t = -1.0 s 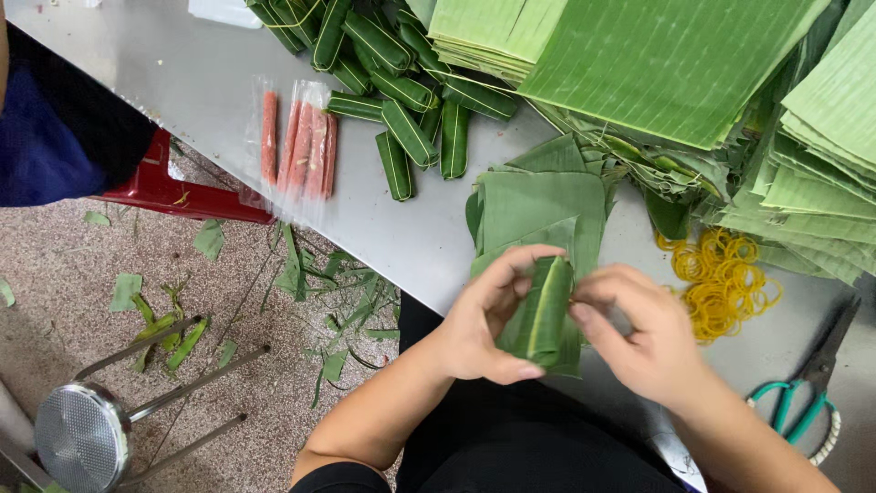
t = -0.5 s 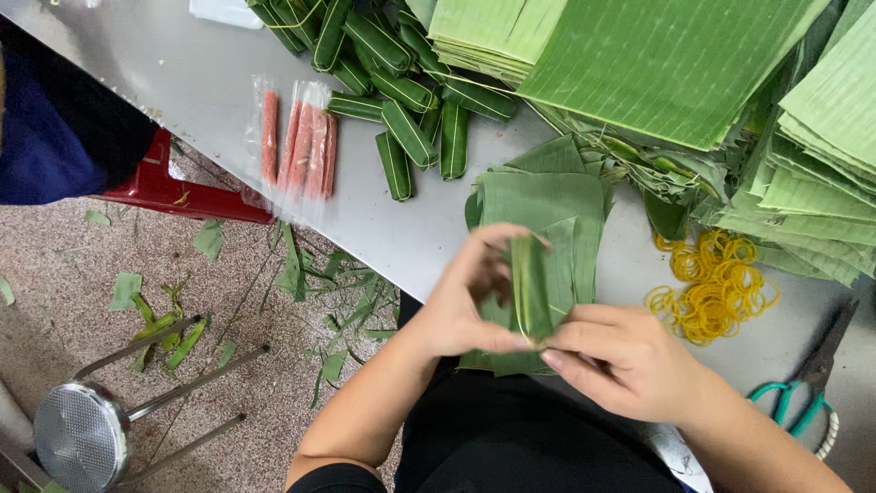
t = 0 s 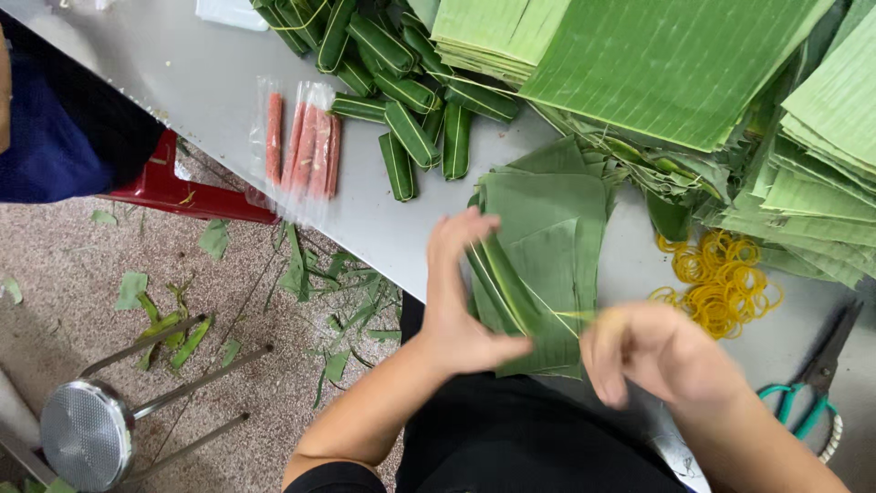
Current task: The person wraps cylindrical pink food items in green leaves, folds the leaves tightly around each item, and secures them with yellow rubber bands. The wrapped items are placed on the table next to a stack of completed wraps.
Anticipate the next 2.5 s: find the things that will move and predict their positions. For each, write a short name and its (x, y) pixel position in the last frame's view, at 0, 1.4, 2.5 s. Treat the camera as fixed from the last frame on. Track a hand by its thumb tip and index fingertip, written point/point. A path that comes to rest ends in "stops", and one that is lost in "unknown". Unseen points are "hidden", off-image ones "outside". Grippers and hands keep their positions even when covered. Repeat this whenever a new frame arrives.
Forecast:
green leaf-wrapped roll: (501, 285) (410, 223) (399, 148)
yellow rubber band: (558, 316) (416, 209) hidden
left hand: (531, 323)/(470, 226) (435, 223)/(415, 195) (428, 146)/(401, 119)
right hand: (637, 382)/(581, 351) (470, 190)/(479, 144) (419, 138)/(451, 96)

